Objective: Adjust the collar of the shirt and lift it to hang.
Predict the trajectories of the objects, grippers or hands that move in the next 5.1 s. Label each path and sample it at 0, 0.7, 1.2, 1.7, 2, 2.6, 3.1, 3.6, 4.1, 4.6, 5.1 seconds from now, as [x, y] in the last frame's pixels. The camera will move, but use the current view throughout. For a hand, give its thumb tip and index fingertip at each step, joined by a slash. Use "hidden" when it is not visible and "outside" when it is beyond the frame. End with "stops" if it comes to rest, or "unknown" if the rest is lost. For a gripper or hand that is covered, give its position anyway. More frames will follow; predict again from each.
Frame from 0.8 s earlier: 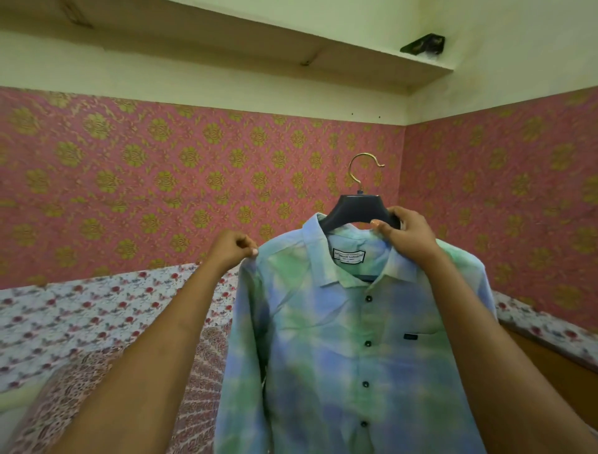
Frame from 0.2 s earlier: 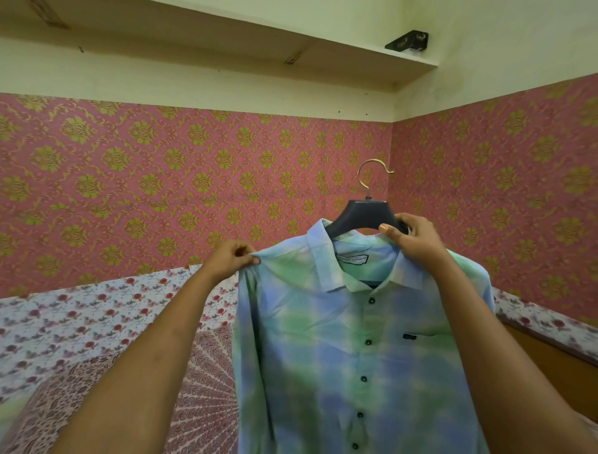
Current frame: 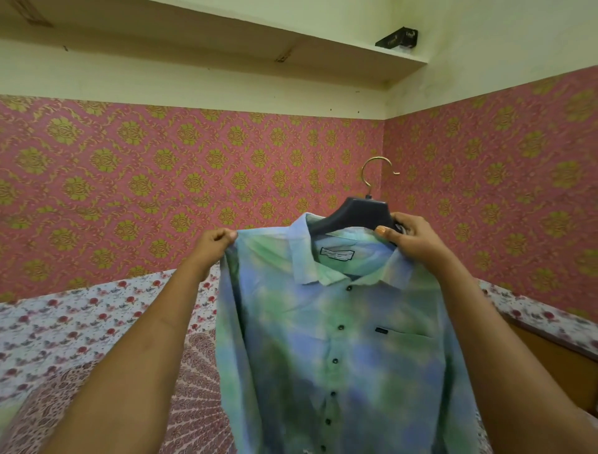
blue and green plaid shirt: [336, 337] [341, 338] [334, 340] [325, 329] [316, 334] [318, 329] [312, 334] [301, 334] [325, 346] [311, 369] [450, 444]
black hanger with metal hook: [364, 212] [346, 215] [347, 217] [320, 198] [320, 203] [302, 190] [300, 194] [296, 191] [321, 194] [337, 190] [512, 196]
left hand: [235, 233]/[240, 240] [292, 231]/[292, 236] [315, 220]/[318, 209] [310, 205]/[316, 197] [308, 208]/[316, 199] [292, 197]/[297, 188] [287, 199]/[293, 191] [282, 198]/[287, 185] [274, 237]/[278, 229] [277, 226]/[281, 225] [410, 240]/[412, 238]
right hand: [377, 231]/[377, 229] [356, 228]/[361, 226] [357, 231]/[361, 223] [401, 233]/[396, 231] [401, 243]/[397, 249] [411, 258]/[410, 261] [437, 246]/[443, 236] [334, 229]/[362, 233] [360, 232]/[391, 234] [382, 243]/[411, 259] outside

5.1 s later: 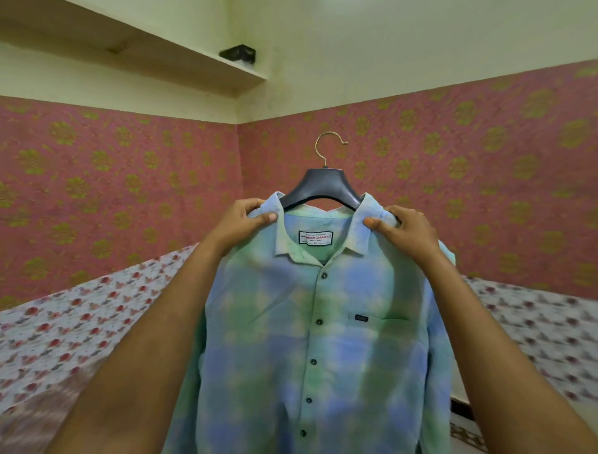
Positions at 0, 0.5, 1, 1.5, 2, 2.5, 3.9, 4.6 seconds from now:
blue and green plaid shirt: [316, 330] [559, 349] outside outside outside outside outside outside
black hanger with metal hook: [324, 183] outside outside outside outside outside outside outside
left hand: [276, 216]/[277, 215] [537, 209]/[511, 218] outside outside outside outside outside outside
right hand: [365, 216]/[385, 230] outside outside outside outside outside outside outside

